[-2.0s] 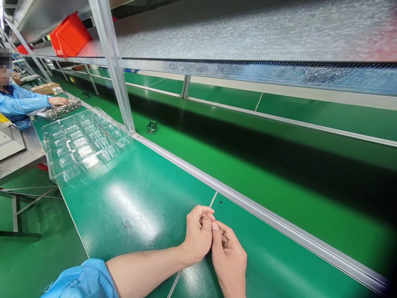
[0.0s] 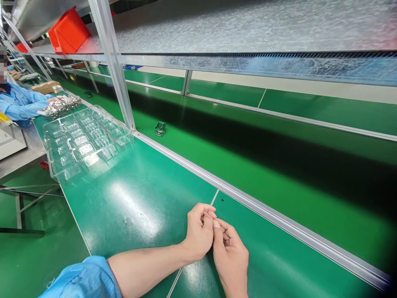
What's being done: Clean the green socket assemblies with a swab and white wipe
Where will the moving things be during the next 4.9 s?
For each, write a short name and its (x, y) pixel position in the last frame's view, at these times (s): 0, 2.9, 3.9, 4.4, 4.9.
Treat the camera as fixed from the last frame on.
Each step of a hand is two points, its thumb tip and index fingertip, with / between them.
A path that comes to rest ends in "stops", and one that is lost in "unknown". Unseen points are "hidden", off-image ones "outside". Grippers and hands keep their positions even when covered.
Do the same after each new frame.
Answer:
green socket assembly: (161, 129) (169, 250) outside outside outside
left hand: (206, 217)/(214, 211) outside/(199, 273) outside outside outside
right hand: (214, 219)/(208, 216) outside outside outside outside

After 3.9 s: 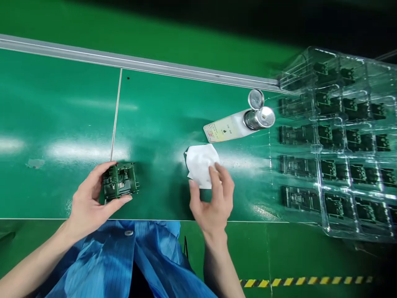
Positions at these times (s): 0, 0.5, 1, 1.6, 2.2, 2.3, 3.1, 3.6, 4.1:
green socket assembly: (120, 181) (125, 179) (121, 168) (117, 178) (119, 187) (121, 188) (127, 190) (128, 195) (135, 189)
white wipe: (202, 164) (187, 182) (107, 195) (176, 182) (209, 188) (211, 187) (207, 163) stops
left hand: (128, 194)/(117, 164) (125, 197)/(112, 164) (106, 188)/(112, 175) (121, 187)/(120, 159) (121, 200)/(114, 168) (123, 201)/(116, 169) (129, 206)/(125, 172) (128, 207)/(128, 172) (132, 191)/(141, 172)
right hand: (189, 179)/(200, 165) (191, 185)/(185, 181) (125, 204)/(117, 193) (178, 192)/(164, 187) (212, 182)/(211, 179) (213, 182)/(213, 179) (191, 194)/(218, 178) (127, 216)/(144, 175) (134, 213)/(152, 176)

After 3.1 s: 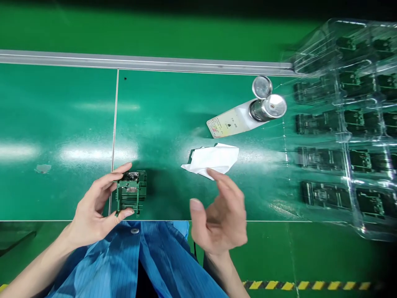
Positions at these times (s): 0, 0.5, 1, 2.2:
green socket assembly: (131, 191) (136, 198) (146, 195) (152, 192)
left hand: (131, 208)/(124, 174) (131, 209)/(128, 174) (134, 193)/(141, 173) (145, 202)/(145, 167)
right hand: (194, 195)/(221, 177) (129, 218)/(144, 176) (136, 215)/(153, 177) (138, 222)/(169, 180)

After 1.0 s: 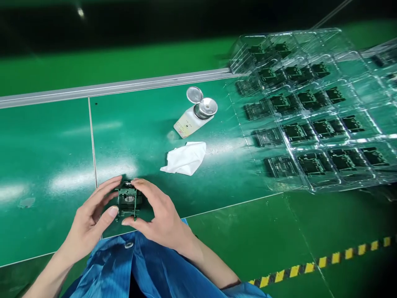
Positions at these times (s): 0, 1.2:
left hand: (118, 202)/(122, 182) (129, 208)/(124, 176)
right hand: (121, 222)/(131, 183) (126, 230)/(144, 182)

